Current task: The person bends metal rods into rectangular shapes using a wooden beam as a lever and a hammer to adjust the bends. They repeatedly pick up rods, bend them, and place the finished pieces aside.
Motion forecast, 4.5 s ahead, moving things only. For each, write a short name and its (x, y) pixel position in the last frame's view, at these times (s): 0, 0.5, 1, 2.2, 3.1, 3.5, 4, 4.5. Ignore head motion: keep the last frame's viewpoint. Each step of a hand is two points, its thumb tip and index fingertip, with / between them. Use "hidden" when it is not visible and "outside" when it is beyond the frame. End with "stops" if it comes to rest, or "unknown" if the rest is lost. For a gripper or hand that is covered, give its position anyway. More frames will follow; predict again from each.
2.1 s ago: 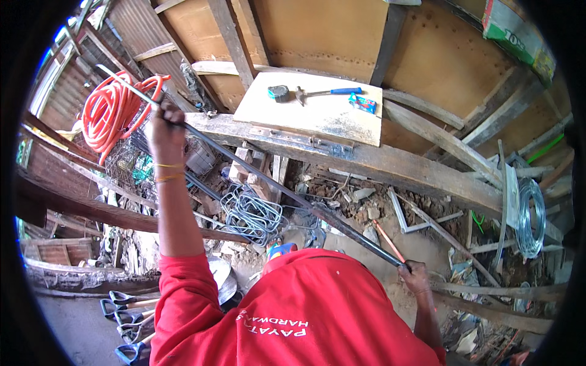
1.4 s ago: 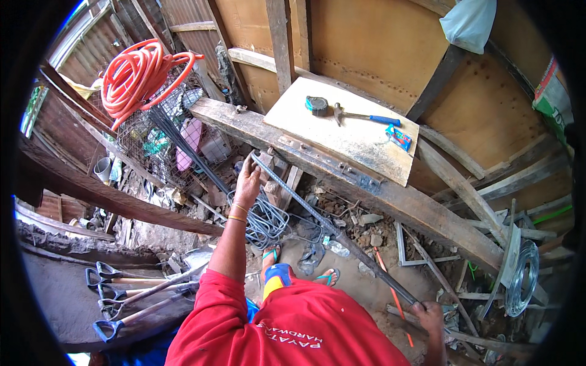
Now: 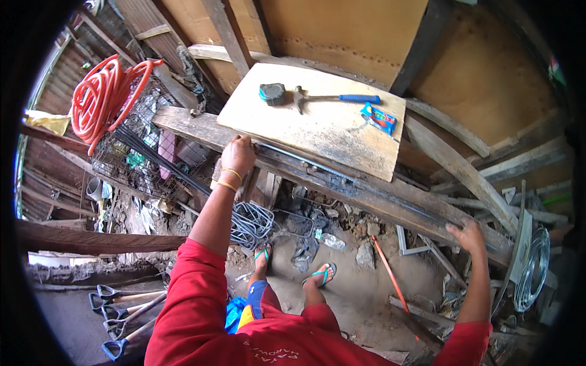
dark metal pipe: (412, 207) (408, 206) (415, 208) (394, 237) (377, 246) (377, 244) (378, 243) (373, 246)
left hand: (251, 145)/(247, 146) (250, 146)/(247, 145) (253, 148)/(250, 146) (258, 139)/(253, 136) (255, 146)/(252, 144) (254, 145)/(252, 143) (253, 146)/(249, 140) (390, 265)/(391, 276)
right hand: (449, 228)/(460, 223) (444, 227)/(454, 224) (444, 228)/(454, 229) (410, 290)/(412, 298) (390, 300)/(396, 300) (391, 299)/(395, 298) (390, 297)/(394, 298) (387, 299)/(393, 302)

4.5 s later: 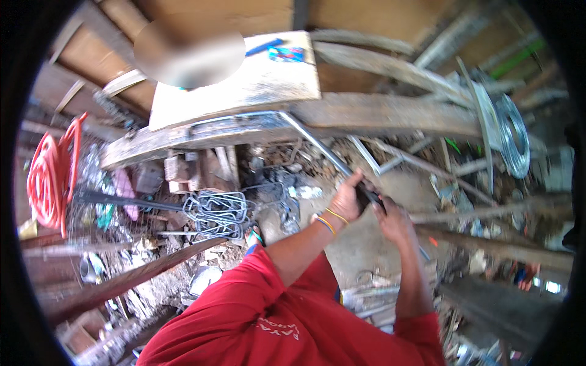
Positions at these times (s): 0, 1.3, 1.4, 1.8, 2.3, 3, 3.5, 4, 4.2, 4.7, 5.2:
steel rebar rod: (249, 114) (248, 115) (249, 113) (260, 112) (221, 116) (171, 77) (231, 144) (212, 125) (231, 129) (239, 131) (238, 130)
dark metal pipe: (335, 161) (288, 194) (291, 193) (302, 222) (283, 231) (302, 208) (335, 168) (385, 97) (382, 102) (366, 122) (349, 119)
left hand: (359, 169)/(366, 179) (298, 228)/(295, 238) (294, 230)/(301, 240) (249, 225)/(253, 218) (230, 203)/(233, 196) (146, 108)/(146, 110) (196, 198)/(203, 206) (220, 197)/(225, 210) (235, 192)/(236, 205) (235, 190)/(241, 199) (232, 191)/(239, 200)
right hand: (376, 204)/(385, 206) (280, 263)/(283, 269) (281, 263)/(284, 270) (286, 313)/(293, 311) (277, 321)/(278, 303) (303, 362)/(309, 335) (382, 224)/(399, 224) (445, 112)/(450, 103) (436, 115)/(440, 107) (413, 130)/(421, 125) (401, 125)/(412, 124)

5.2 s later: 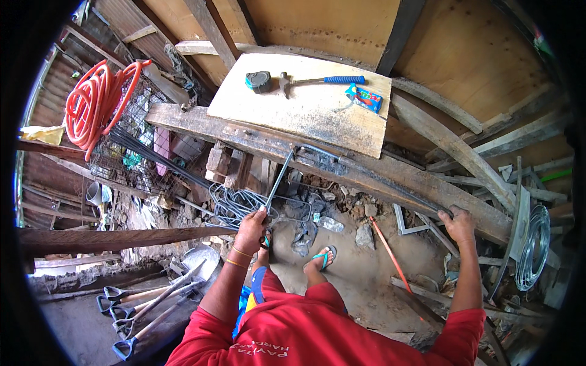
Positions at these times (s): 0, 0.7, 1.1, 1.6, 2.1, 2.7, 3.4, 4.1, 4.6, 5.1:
steel rebar rod: (290, 156) (290, 157) (290, 156) (288, 161) (293, 155) (293, 154) (292, 161) (275, 164) (213, 152) (227, 135)
dark metal pipe: (396, 186) (395, 185) (396, 185) (389, 204) (362, 226) (361, 229) (313, 230) (300, 256) (313, 212) (419, 183)
left hand: (263, 209)/(265, 219) (263, 207)/(263, 219) (264, 206)/(264, 217) (270, 201)/(269, 215) (280, 255)/(285, 261) (375, 266)/(371, 273) (297, 276)/(298, 274) (275, 189)/(280, 190) (189, 145)/(207, 157) (225, 148)/(223, 154)
right hand: (440, 213)/(450, 214) (436, 214)/(447, 211) (436, 214)/(448, 212) (407, 254)/(420, 261) (367, 288)/(371, 297) (359, 301)/(367, 290) (271, 284)/(276, 284) (269, 309)/(273, 301) (324, 293)/(341, 299) (460, 217)/(470, 207)

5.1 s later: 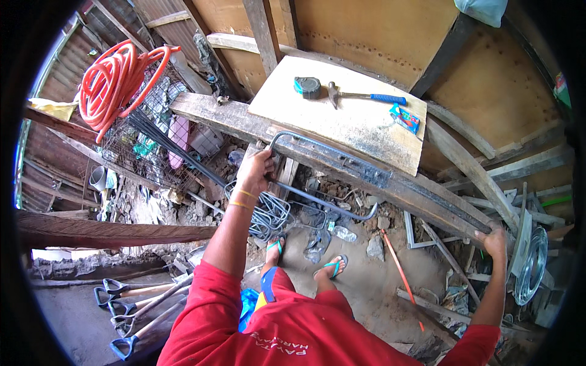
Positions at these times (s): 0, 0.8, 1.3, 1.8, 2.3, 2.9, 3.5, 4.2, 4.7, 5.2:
steel rebar rod: (277, 136) (293, 138) stops
dark metal pipe: (444, 201) (428, 202) (422, 199) (422, 198) (423, 196) (403, 234) (400, 236) (397, 235) (350, 234) (347, 244)
left hand: (270, 149)/(268, 155) (277, 147)/(277, 153) (278, 144)/(280, 150) (277, 145)/(279, 151) (280, 142)/(280, 150) (287, 133)/(286, 138) (281, 142)/(281, 147) (419, 260)/(417, 269) (340, 269)/(327, 270) (313, 228)/(317, 232)
right hand: (477, 233)/(485, 225) (461, 227)/(470, 221) (459, 222)/(466, 221) (458, 222)/(465, 221) (457, 221)/(466, 220) (399, 288)/(411, 295) (408, 293)/(411, 296) (403, 297)/(403, 301) (302, 284)/(303, 283) (305, 298)/(303, 303)

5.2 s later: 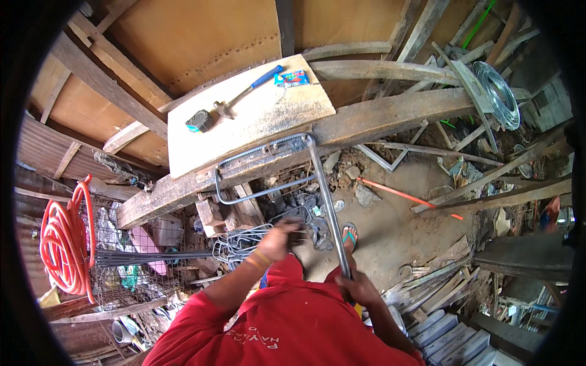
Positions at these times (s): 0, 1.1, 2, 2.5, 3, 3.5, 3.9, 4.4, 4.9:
steel rebar rod: (219, 167) (231, 178) (281, 191) (275, 190) stops
dark metal pipe: (331, 210) (379, 172) (403, 118) (394, 136) (388, 130) (387, 128) (387, 128) (384, 126) (366, 124)
left hand: (294, 222)/(301, 223) (173, 217)/(199, 201) (290, 219)/(297, 226) (281, 221)/(286, 231) stops
right hand: (339, 279)/(342, 285) (417, 246)/(420, 245) (449, 130)/(453, 120) (438, 147)/(445, 146) (434, 135)/(442, 133) (433, 130)/(441, 128) (433, 129)/(442, 128) (432, 123)/(437, 122) (411, 114)/(419, 111)

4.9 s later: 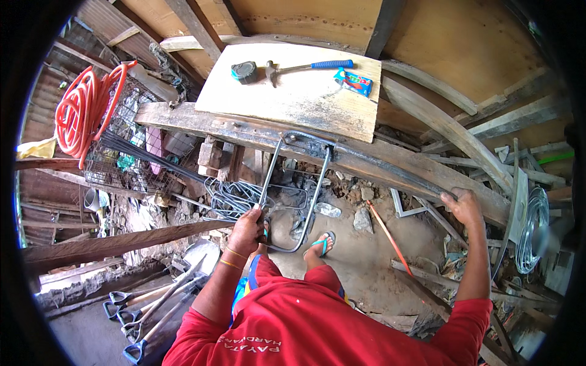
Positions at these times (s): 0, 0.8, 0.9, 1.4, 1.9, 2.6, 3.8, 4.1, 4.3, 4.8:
steel rebar rod: (270, 174) (270, 175) (272, 173) (272, 172) (276, 170) (273, 180) (275, 179) (274, 179) (273, 175) (227, 162)
dark metal pipe: (396, 171) (392, 172) (393, 171) (400, 172) (362, 217) (351, 223) (296, 219) (307, 235) (332, 269) (336, 208)
left hand: (259, 207)/(257, 216) (261, 206)/(260, 215) (261, 206)/(261, 214) (259, 202)/(259, 216) (267, 197)/(264, 211) (257, 221)/(271, 229) (275, 272)/(270, 267) (264, 243)/(277, 244) (261, 212)/(270, 219) (230, 213)/(237, 219)
right hand: (442, 194)/(452, 195) (433, 202)/(444, 202) (434, 201)/(446, 198) (440, 209)/(450, 205) (353, 282)/(365, 286) (351, 289)/(348, 290) (255, 269)/(254, 273) (277, 301)/(279, 304) (306, 322)/(310, 324) (359, 268)/(371, 266)

